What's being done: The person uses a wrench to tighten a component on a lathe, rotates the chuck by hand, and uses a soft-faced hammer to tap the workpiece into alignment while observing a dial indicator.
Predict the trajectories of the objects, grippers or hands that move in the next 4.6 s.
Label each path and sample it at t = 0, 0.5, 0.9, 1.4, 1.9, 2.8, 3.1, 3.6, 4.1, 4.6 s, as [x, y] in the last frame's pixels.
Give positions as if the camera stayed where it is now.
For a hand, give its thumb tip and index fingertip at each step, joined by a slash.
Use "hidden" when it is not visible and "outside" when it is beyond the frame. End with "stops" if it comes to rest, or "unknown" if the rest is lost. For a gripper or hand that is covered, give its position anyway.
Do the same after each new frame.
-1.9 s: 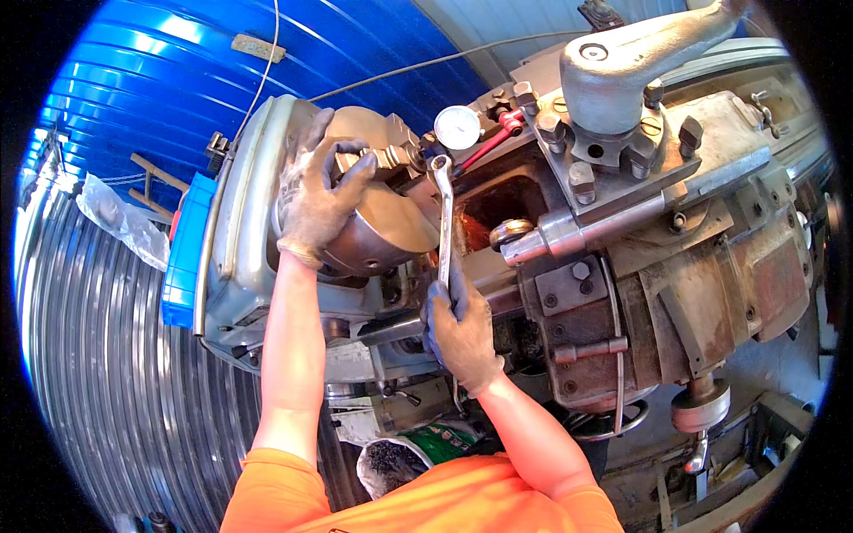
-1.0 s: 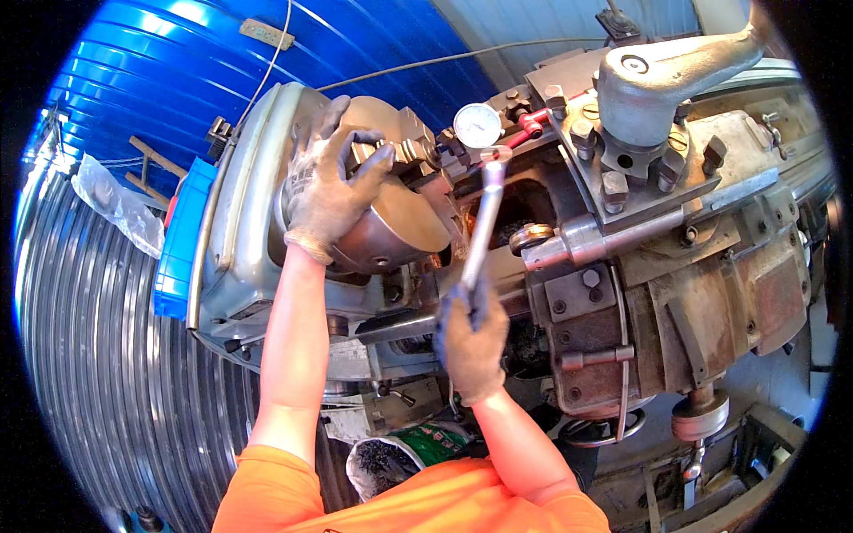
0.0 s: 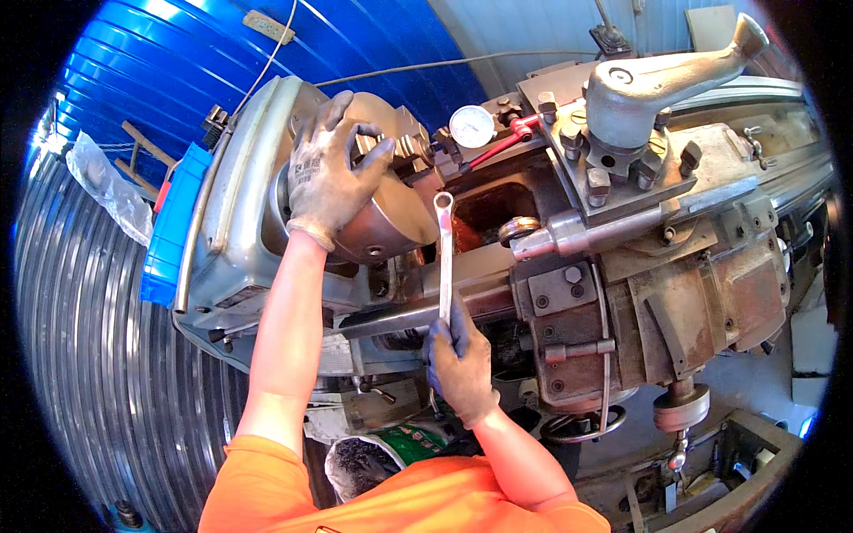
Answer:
silver ring wrench: [445, 296] [480, 331] [498, 352] [491, 360] [495, 360] [495, 362] [500, 360] [509, 358] [501, 362] [504, 363]
left hand: [386, 143]/[368, 124] [412, 205]/[394, 168] [376, 164]/[361, 122] [384, 164]/[394, 131] [439, 271]/[446, 235] [391, 197]/[404, 155] [426, 261]/[436, 226] [375, 154]/[362, 114] [382, 180]/[396, 146] [383, 202]/[403, 170]
right hand: [437, 328]/[445, 292] [471, 373]/[476, 335] [487, 395]/[498, 357] [483, 400]/[492, 364] [486, 397]/[496, 358] [487, 403]/[495, 367] [493, 396]/[499, 358] [501, 393]/[508, 356] [496, 398]/[502, 362] [494, 400]/[501, 366]

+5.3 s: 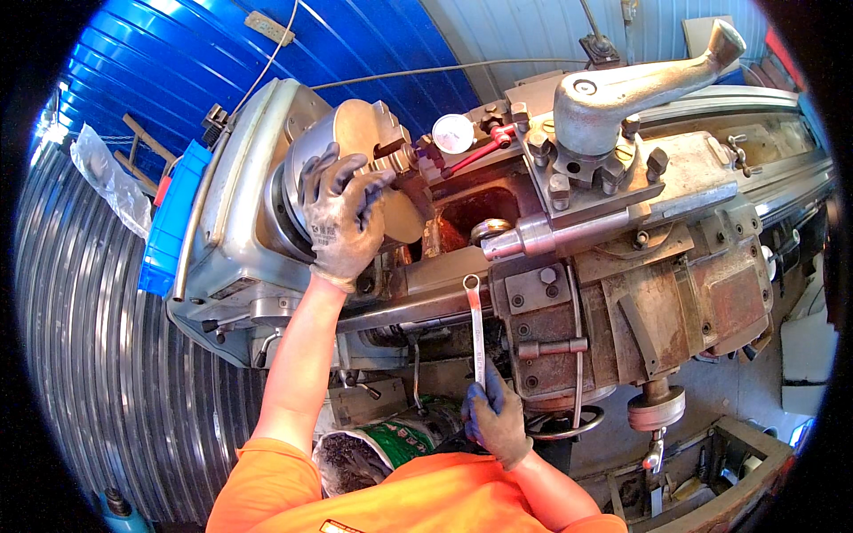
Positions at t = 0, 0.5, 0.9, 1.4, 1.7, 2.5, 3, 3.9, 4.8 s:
left hand: [370, 202]/[387, 176] [367, 203]/[386, 178] [365, 204]/[387, 178] [369, 204]/[391, 182] [375, 213]/[395, 194] [411, 259]/[424, 238] [431, 280]/[440, 257] [357, 122]/[360, 107] [393, 228]/[404, 201]

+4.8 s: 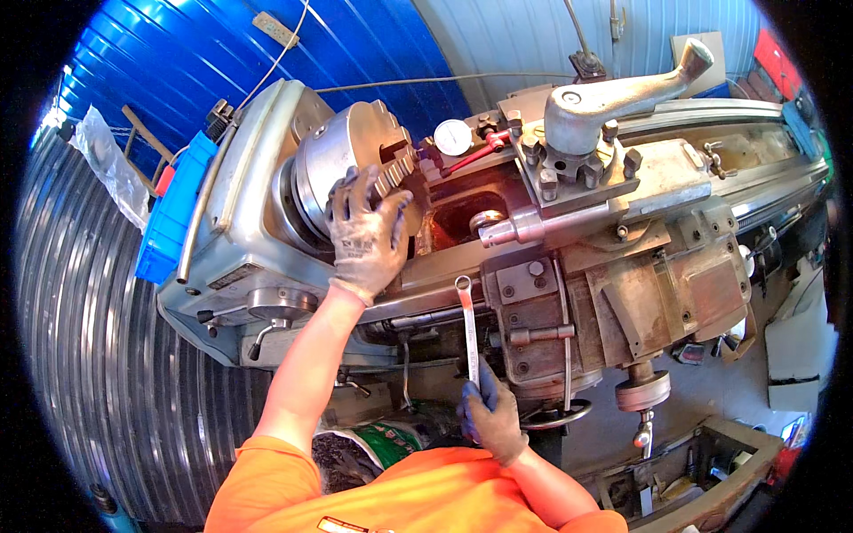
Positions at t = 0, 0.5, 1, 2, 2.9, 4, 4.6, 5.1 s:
silver ring wrench: [472, 356] [482, 360] [475, 355] [476, 354] [475, 351] [463, 344] [460, 343] [629, 354]
left hand: [396, 220]/[407, 195] [430, 272]/[434, 244] [373, 107]/[356, 89] [379, 113]/[362, 98] [379, 113]/[361, 99] [377, 113]/[358, 96] [373, 116]/[355, 97] [368, 114]/[356, 98]
right hand: [465, 390]/[473, 359] [476, 391]/[482, 358] [468, 386]/[472, 353] [469, 383]/[475, 351] [466, 380]/[472, 348] [457, 376]/[464, 338] [456, 380]/[460, 340] [602, 397]/[622, 358]

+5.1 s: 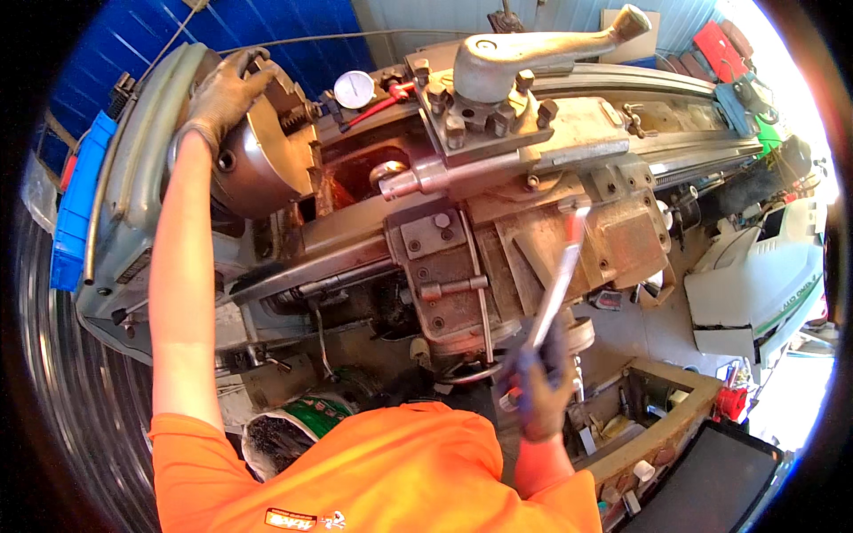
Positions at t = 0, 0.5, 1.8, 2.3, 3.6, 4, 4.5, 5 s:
silver ring wrench: [553, 304] [633, 228] [626, 241] stops
round steel lathe chuck: [259, 144] [264, 134] [269, 139] [266, 135] [265, 135] [268, 136] stops
right hand: [529, 348]/[545, 307] [613, 262]/[630, 241] [623, 356]/[625, 343] [438, 393]/[451, 383] [425, 379]/[434, 368] [426, 378]/[432, 368] [420, 384]/[434, 366] [415, 392]/[429, 373]

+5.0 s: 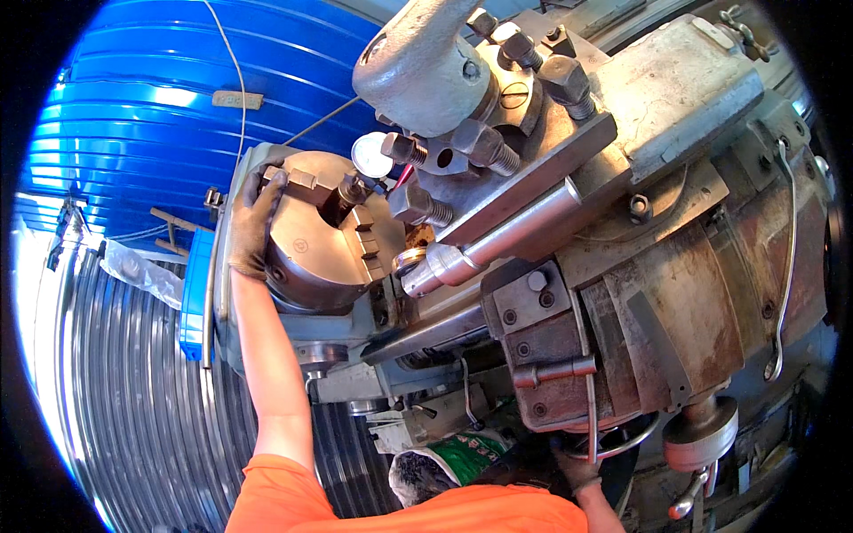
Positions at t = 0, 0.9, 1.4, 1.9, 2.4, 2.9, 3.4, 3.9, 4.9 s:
round steel lathe chuck: [329, 231] [328, 234] [326, 234] [309, 240] [325, 235] [329, 232] [318, 239] [321, 244] [286, 310]
spoked metal carriage handwheel: [606, 437] [611, 437] [615, 435] [625, 427] [619, 437] [611, 438] [621, 428] [622, 425] [637, 407]
left hand: [279, 174]/[278, 162] [279, 179]/[280, 166] [278, 180]/[279, 167] [288, 177]/[281, 161] [269, 171]/[276, 154] [280, 173]/[280, 154] [286, 174]/[286, 162] [285, 190]/[284, 178] unknown
right hand: [552, 447]/[570, 427] [661, 423]/[658, 404] [641, 424]/[646, 413] [646, 418]/[661, 398] [630, 422]/[644, 409] [591, 461]/[600, 448] [644, 419]/[652, 402] [608, 435]/[624, 411] [581, 448]/[605, 428]

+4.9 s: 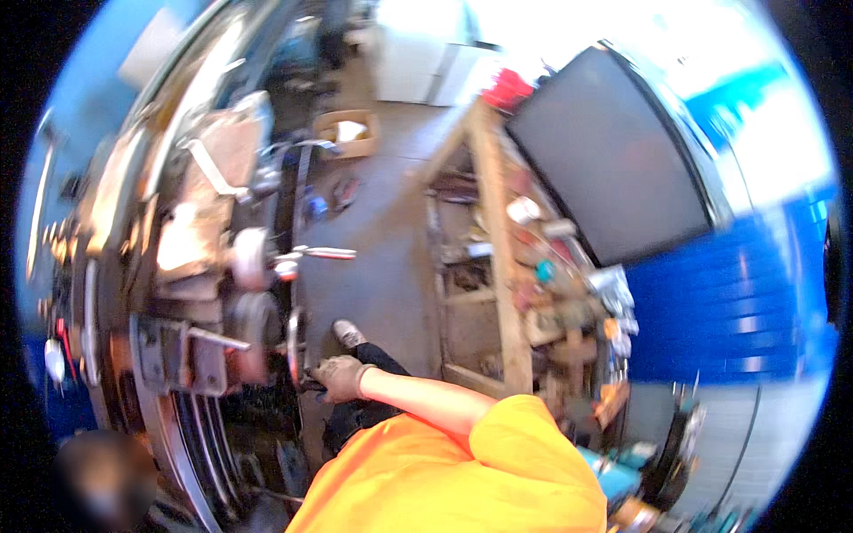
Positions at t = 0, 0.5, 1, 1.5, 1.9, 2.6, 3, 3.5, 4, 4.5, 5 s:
spoked metal carriage handwheel: [295, 346] [303, 355] [303, 355] [303, 355] [303, 355] [303, 355] [303, 355] [303, 355] [303, 355] [333, 349] [334, 336]
red-handled hammer: hidden hidden hidden hidden hidden hidden hidden [333, 442] [384, 400] [394, 346] [330, 366]
right hand: [328, 400]/[320, 378] [489, 345]/[492, 333] [636, 261]/[629, 266] [590, 232]/[588, 226] [589, 227]/[587, 223] [643, 255]/[640, 251] [578, 311]/[564, 308] [355, 459]/[347, 448] [389, 417]/[391, 414] [396, 365]/[392, 359] [337, 386]/[328, 377]

